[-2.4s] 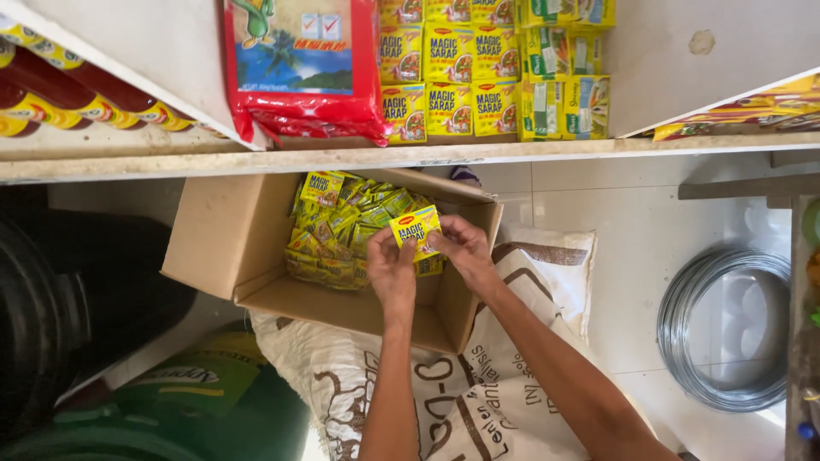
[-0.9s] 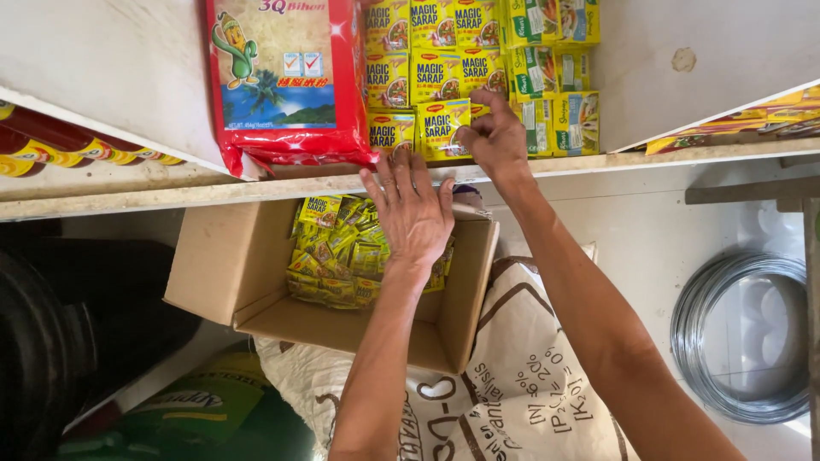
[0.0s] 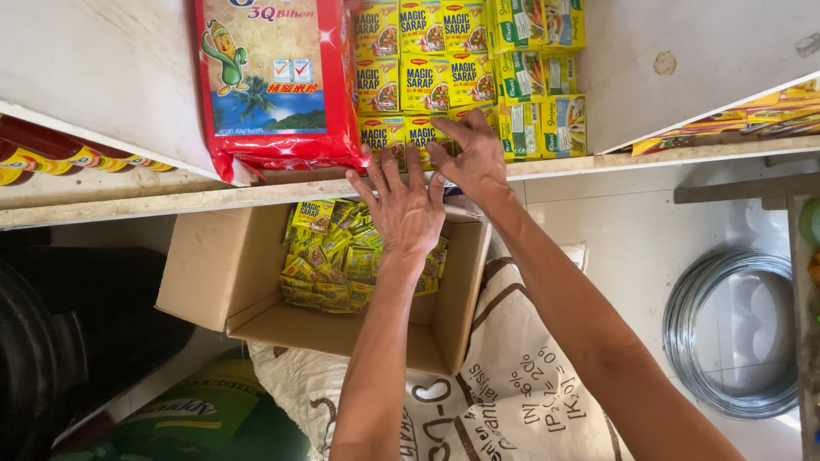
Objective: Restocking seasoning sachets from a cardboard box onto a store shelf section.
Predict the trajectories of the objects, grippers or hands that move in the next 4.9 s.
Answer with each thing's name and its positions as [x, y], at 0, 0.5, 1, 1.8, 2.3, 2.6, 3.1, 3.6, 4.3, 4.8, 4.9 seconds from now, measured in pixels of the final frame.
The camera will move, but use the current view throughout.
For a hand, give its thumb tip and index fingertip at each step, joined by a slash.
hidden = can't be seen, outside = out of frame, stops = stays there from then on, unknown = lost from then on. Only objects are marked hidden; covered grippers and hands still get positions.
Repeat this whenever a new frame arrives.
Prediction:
yellow Magic Sarap sachet: hidden hidden hidden hidden hidden hidden [353, 269] [381, 279] [426, 187] [460, 128] [463, 128]
left hand: [440, 174]/[408, 148] [439, 176]/[415, 154] [418, 253]/[402, 229] [346, 284]/[335, 276] [350, 282]/[340, 274] [352, 278]/[347, 270] [360, 279]/[350, 269] [375, 284]/[374, 273] [420, 199]/[398, 178] [450, 131]/[451, 110] [451, 130]/[454, 109]
right hand: [433, 150]/[434, 119] [435, 138]/[442, 115] [415, 248]/[415, 235] [397, 264]/[398, 244] [401, 274]/[398, 245] [393, 268]/[401, 234] [372, 320]/[367, 278] [394, 286]/[401, 269] [440, 262]/[435, 246] [440, 260]/[429, 239] [441, 257]/[432, 237]

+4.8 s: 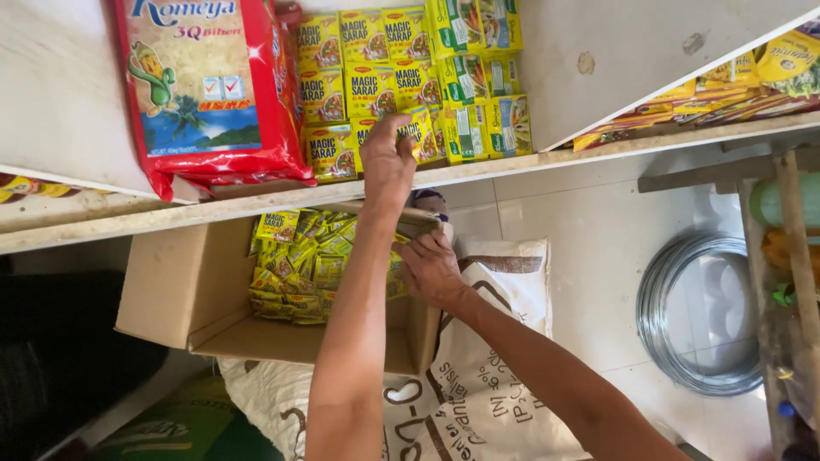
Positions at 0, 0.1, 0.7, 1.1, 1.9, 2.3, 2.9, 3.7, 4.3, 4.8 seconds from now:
left hand: [407, 138]/[406, 118] [408, 137]/[409, 116] [385, 162]/[391, 122] [378, 160]/[392, 130] [418, 148]/[419, 101] [428, 154]/[431, 93] [428, 140]/[427, 92] [397, 164]/[392, 151] [405, 164]/[397, 146] [411, 167]/[401, 153]
right hand: [408, 265]/[395, 245] [408, 262]/[397, 242] [440, 150]/[438, 131] [420, 169]/[422, 149] [423, 165]/[435, 136] [439, 163]/[444, 131] [443, 166]/[446, 131] [426, 167]/[432, 150] [423, 166]/[432, 142] [423, 168]/[431, 141]

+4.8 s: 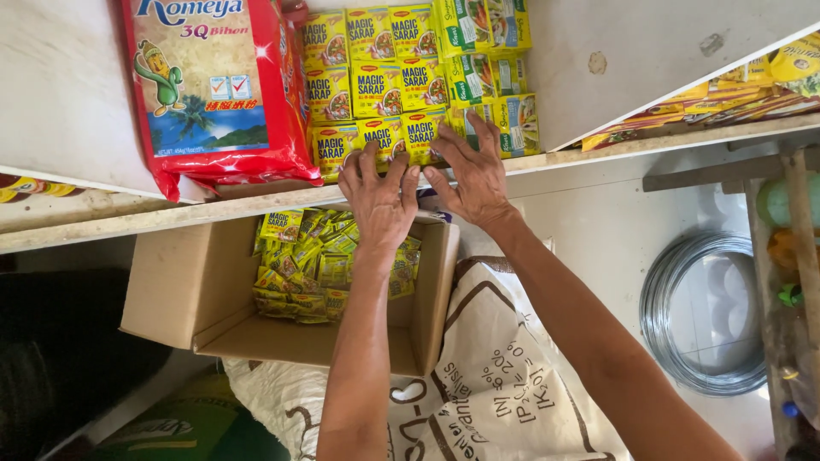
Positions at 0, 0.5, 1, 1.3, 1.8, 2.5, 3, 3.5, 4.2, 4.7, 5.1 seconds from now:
yellow Magic Sarap sachet: hidden hidden hidden hidden hidden [394, 237] [336, 270] [330, 273] [350, 279] [365, 214] [398, 84]
left hand: [416, 170]/[405, 155] [417, 215]/[406, 193] [331, 287]/[323, 277] [288, 295]/[275, 289] [290, 285]/[285, 280] [295, 281]/[293, 275] [314, 282]/[307, 272] [328, 288]/[323, 280] [346, 290]/[334, 282] [337, 273]/[332, 267] [367, 285]/[362, 277]
right hand: [428, 170]/[436, 143] [427, 167]/[434, 140] [384, 256]/[376, 238] [366, 280]/[356, 255] [383, 254]/[381, 240] [393, 268]/[391, 264] [342, 263]/[346, 258] [339, 283]/[340, 271] [359, 285]/[364, 273] [379, 226]/[377, 217] [409, 96]/[421, 75]

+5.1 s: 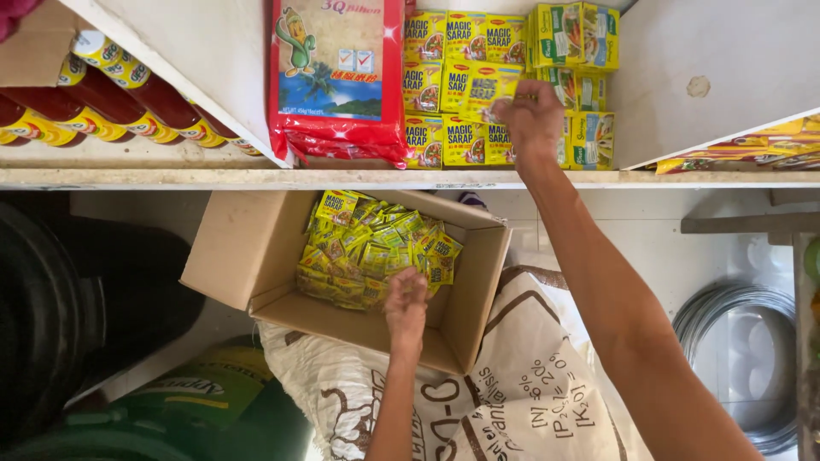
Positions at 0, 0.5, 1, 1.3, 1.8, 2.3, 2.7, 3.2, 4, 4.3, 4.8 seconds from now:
yellow Magic Sarap sachet: [488, 93] [472, 87] [467, 83] [476, 89] stops
yellow Magic Sarap sachet: hidden hidden hidden hidden hidden hidden hidden [411, 283] [407, 261] [415, 246] [434, 221]
yellow Magic Sarap sachet: hidden hidden hidden hidden hidden hidden hidden [391, 267] [368, 269] [372, 269] [380, 268]
left hand: [422, 279]/[415, 272] [436, 263]/[428, 251] [422, 272]/[414, 260] [378, 279]/[366, 270] [361, 277]/[352, 271] [364, 272]/[358, 266] [370, 271]/[362, 264] [394, 276]/[388, 271] [370, 277]/[359, 269] [372, 279]/[358, 267] [382, 278]/[358, 257]
right hand: [498, 105]/[512, 88] [481, 96]/[497, 81] [481, 87]/[496, 68] [467, 128]/[472, 121] [435, 250]/[428, 235] [437, 252]/[429, 236] [434, 261]/[434, 258] [399, 268]/[393, 252] [411, 266]/[413, 257] [428, 245]/[425, 230] [445, 230]/[444, 211]

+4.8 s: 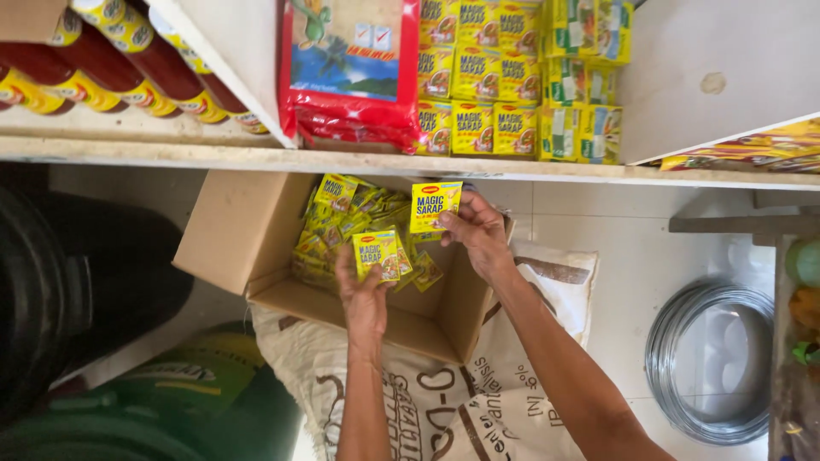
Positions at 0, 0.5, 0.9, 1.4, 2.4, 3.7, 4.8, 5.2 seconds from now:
yellow Magic Sarap sachet: [434, 207] [489, 155] [532, 78] stops
yellow Magic Sarap sachet: [377, 255] [454, 198] [455, 235] [448, 240] [448, 217] [481, 176] [529, 33] [526, 34]
yellow Magic Sarap sachet: [398, 260] [473, 214] [471, 248] [465, 254] hidden [430, 214] [481, 195] [475, 200]
left hand: [379, 265]/[354, 243] [458, 218]/[451, 192] [457, 247]/[451, 226] [449, 255]/[442, 232] [447, 238]/[427, 211] [432, 232]/[419, 216] [484, 220]/[476, 192] [476, 222]/[470, 194]
right hand: [445, 218]/[444, 198] [508, 174]/[520, 156] [542, 93]/[554, 79] [518, 107]/[525, 92] [462, 238]/[467, 216] [496, 196]/[502, 182] [529, 56]/[523, 49] [521, 73]/[514, 57]

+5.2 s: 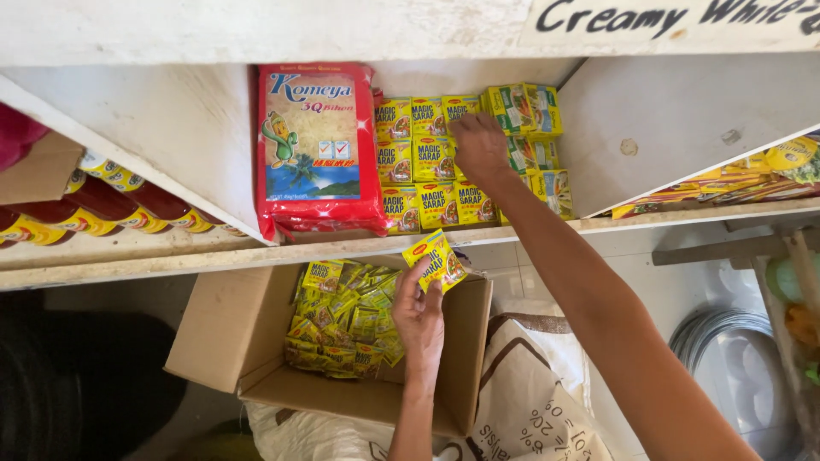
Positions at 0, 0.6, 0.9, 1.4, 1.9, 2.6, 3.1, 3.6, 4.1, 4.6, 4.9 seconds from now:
yellow Magic Sarap sachet: [436, 262] [424, 259] [434, 221] [447, 107] [436, 105] [425, 114] stops
pair of yellow Magic Sarap sachets: hidden hidden hidden hidden hidden hidden hidden hidden hidden [388, 292] [362, 324]
left hand: [439, 283]/[429, 258] [428, 283]/[412, 260] [430, 284]/[411, 261] [433, 295]/[411, 272] [428, 295]/[409, 272] [391, 317]/[378, 302] [342, 345]/[322, 334] [338, 339]/[320, 329] [340, 337]/[324, 327] [343, 334]/[333, 324] [332, 330]/[343, 318]
right hand: [463, 143]/[454, 132] [443, 263]/[438, 228] [454, 231]/[449, 213] [453, 114]/[456, 96] [445, 109]/[451, 95] [437, 163]/[439, 157] [391, 296]/[386, 279] [407, 290]/[397, 258] [403, 287]/[398, 262] [383, 294]/[387, 287] [376, 338]/[365, 327]

